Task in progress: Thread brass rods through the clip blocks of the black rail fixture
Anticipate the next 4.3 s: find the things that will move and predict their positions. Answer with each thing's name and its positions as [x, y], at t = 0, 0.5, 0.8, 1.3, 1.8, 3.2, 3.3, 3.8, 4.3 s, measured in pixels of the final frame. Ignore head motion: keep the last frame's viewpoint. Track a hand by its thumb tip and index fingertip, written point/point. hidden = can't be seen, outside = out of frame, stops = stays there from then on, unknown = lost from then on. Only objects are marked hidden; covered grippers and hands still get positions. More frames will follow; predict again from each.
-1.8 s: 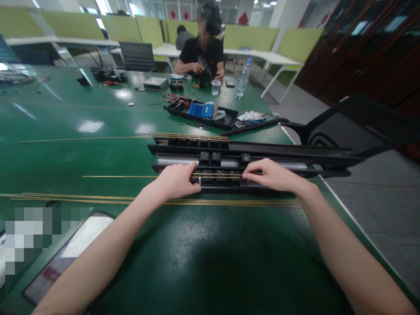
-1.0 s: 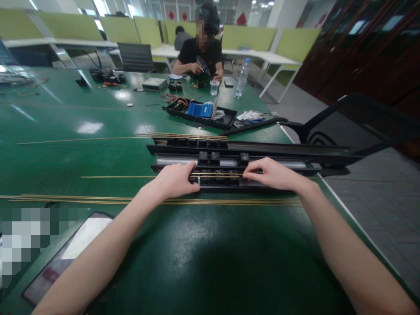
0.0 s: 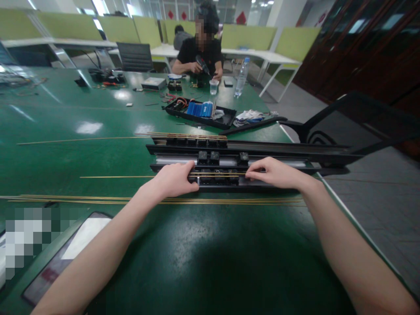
thin brass rod: [238, 174] [242, 174] [245, 175] [251, 174] stops
right hand: [246, 175]/[247, 180] [255, 175]/[258, 183] [260, 176]/[265, 183] [274, 177]/[272, 179] [266, 165]/[263, 167] [239, 173]/[242, 182] stops

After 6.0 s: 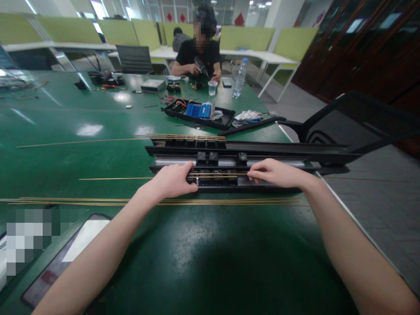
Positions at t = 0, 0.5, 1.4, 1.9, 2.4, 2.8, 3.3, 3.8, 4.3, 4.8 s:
thin brass rod: [254, 175] [255, 175] [258, 175] [262, 175] [264, 176] [267, 176] [269, 176] stops
right hand: [247, 174]/[255, 183] [249, 175]/[257, 184] [257, 175]/[266, 184] [265, 177]/[275, 185] [275, 178]/[277, 183] [282, 177]/[280, 180] [290, 178]/[286, 178] [265, 162]/[261, 162] [242, 175]/[242, 181] [244, 175]/[245, 181]

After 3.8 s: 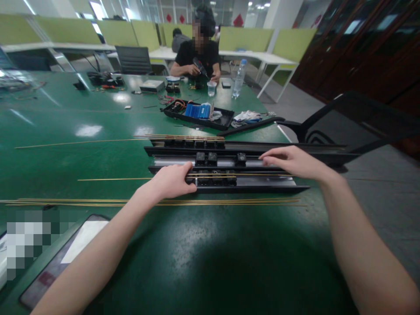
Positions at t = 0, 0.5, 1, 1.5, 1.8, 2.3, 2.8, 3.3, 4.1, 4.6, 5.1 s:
thin brass rod: [269, 176] [270, 175] [271, 176] [272, 176] [273, 176] [274, 176] [275, 176] [277, 176] stops
right hand: [264, 162]/[260, 162] [240, 175]/[241, 181] [243, 175]/[244, 181] [243, 175]/[247, 182] [246, 175]/[254, 183] [249, 175]/[256, 184] [251, 174]/[259, 184] [257, 176]/[265, 185] [262, 175]/[272, 184] [264, 175]/[273, 183] [259, 169]/[261, 176]

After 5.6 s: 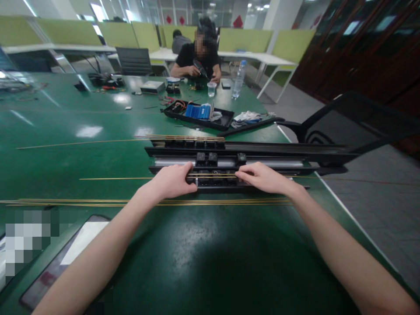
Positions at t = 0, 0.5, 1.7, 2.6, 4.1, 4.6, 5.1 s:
thin brass rod: [279, 176] [280, 176] [284, 177] [287, 177] stops
right hand: [236, 174]/[243, 184] [237, 174]/[246, 184] [247, 176]/[256, 185] [255, 176]/[263, 184] [265, 176]/[276, 183] [262, 175]/[269, 182] [233, 173]/[244, 182]

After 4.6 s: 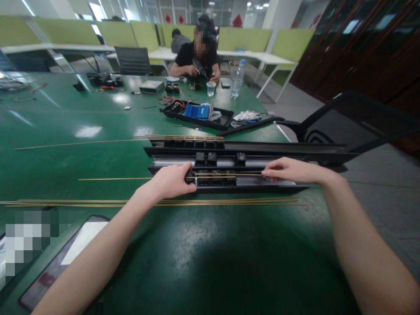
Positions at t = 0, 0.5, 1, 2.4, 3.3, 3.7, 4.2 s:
left hand: [194, 185]/[189, 174] [194, 185]/[190, 174] [194, 185]/[190, 173] [196, 171]/[189, 175] stops
right hand: [262, 174]/[269, 181] [233, 173]/[244, 182] [236, 173]/[242, 182] stops

